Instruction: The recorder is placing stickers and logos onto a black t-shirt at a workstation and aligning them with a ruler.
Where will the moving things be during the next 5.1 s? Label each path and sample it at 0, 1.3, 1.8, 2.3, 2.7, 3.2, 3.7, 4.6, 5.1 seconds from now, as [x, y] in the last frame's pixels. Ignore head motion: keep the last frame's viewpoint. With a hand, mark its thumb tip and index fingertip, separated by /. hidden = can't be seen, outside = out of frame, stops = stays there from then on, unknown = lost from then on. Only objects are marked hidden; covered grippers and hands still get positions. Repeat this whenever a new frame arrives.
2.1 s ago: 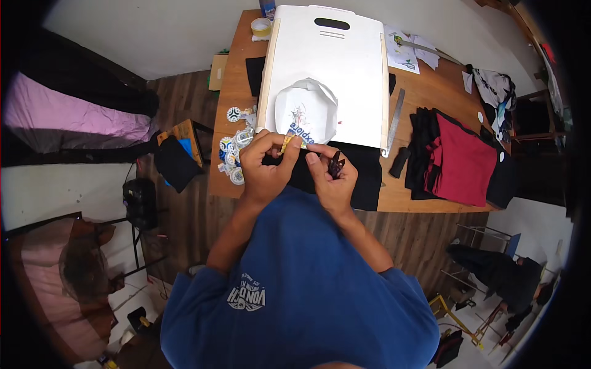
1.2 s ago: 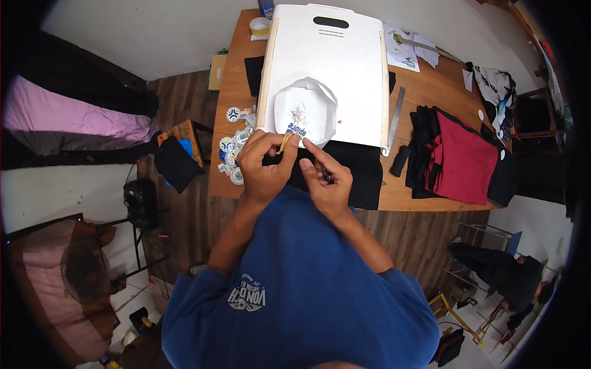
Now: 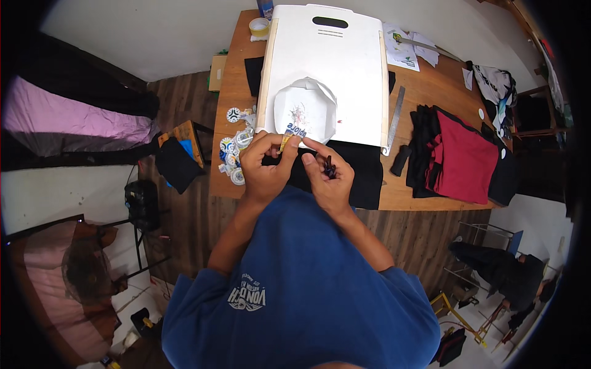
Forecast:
yellow and purple "explore" logo patch: [292, 135] [296, 143] [300, 145] [302, 144] [292, 151] [278, 145] [281, 149] [284, 162] [291, 162]
dark blue thread snips: [330, 168] [339, 169] [341, 162] [342, 161] [331, 171] [298, 164] [300, 164] [301, 174] [309, 176]
left hand: [293, 138]/[285, 140] [297, 146]/[300, 148] [301, 147]/[303, 151] [300, 148]/[297, 147] [286, 155]/[286, 154] [272, 149]/[277, 153] [277, 156]/[283, 158] [275, 166]/[285, 167] [282, 166]/[291, 170]
right hand: [299, 153]/[301, 135] [310, 152]/[311, 140] [308, 150]/[311, 140] [310, 148]/[312, 138] [300, 159]/[306, 146] [286, 173]/[298, 154] [288, 172]/[302, 156] [292, 179]/[304, 168] [299, 178]/[310, 169]

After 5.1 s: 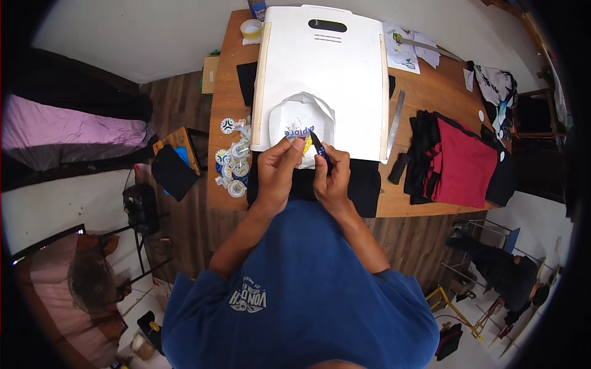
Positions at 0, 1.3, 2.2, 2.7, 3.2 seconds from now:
yellow and purple "explore" logo patch: [301, 137] [305, 122] [314, 110] stops
dark blue thread snips: [319, 149] [333, 118] [344, 110] [349, 108] [349, 108]
left hand: [293, 142]/[302, 145] [296, 112]/[295, 116] [301, 105]/[303, 105] [304, 107]/[305, 107] unknown
right hand: [310, 153]/[320, 143] [322, 123]/[312, 124] [327, 111]/[325, 118] [339, 110]/[327, 115] [335, 109]/[328, 113]

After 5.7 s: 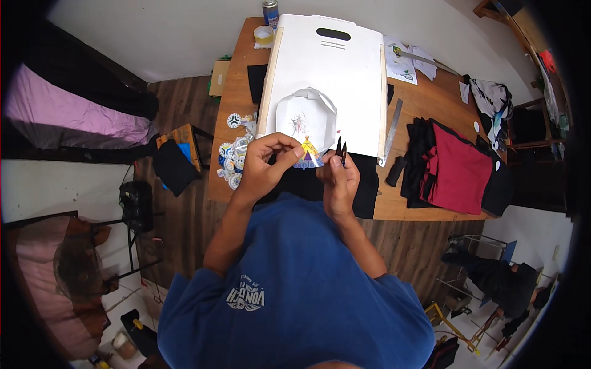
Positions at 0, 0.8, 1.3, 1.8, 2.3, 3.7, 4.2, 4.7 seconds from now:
dark blue thread snips: [341, 153] [341, 149] [336, 155] [320, 181] stops
left hand: [299, 149]/[298, 147] [306, 154]/[306, 147] [296, 148]/[296, 133] [287, 147]/[292, 131] [292, 154]/[299, 138] unknown
right hand: [331, 153]/[320, 158] [322, 144]/[318, 148] [318, 151]/[315, 156] [328, 178]/[306, 183] [324, 180]/[305, 190] stops

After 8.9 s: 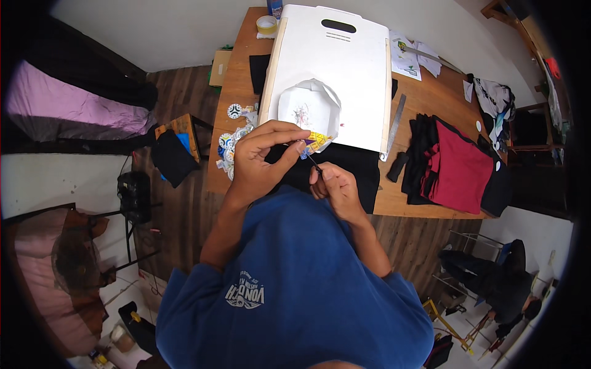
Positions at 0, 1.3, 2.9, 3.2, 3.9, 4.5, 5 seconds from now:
yellow and purple "explore" logo patch: hidden [306, 140] hidden [303, 138] [275, 144] [253, 149] hidden
dark blue thread snips: [318, 168] [316, 168] hidden [313, 165] [294, 178] [270, 174] [270, 179]

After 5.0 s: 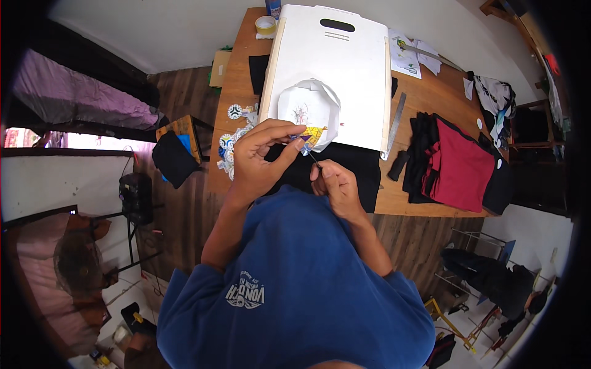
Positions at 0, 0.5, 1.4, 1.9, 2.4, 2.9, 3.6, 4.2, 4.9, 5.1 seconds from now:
yellow and purple "explore" logo patch: hidden hidden hidden [297, 133] [277, 117] [244, 141] hidden hidden hidden hidden
dark blue thread snips: [319, 165] [321, 167] [324, 170] [328, 166] [325, 160] [297, 162] hidden hidden hidden hidden

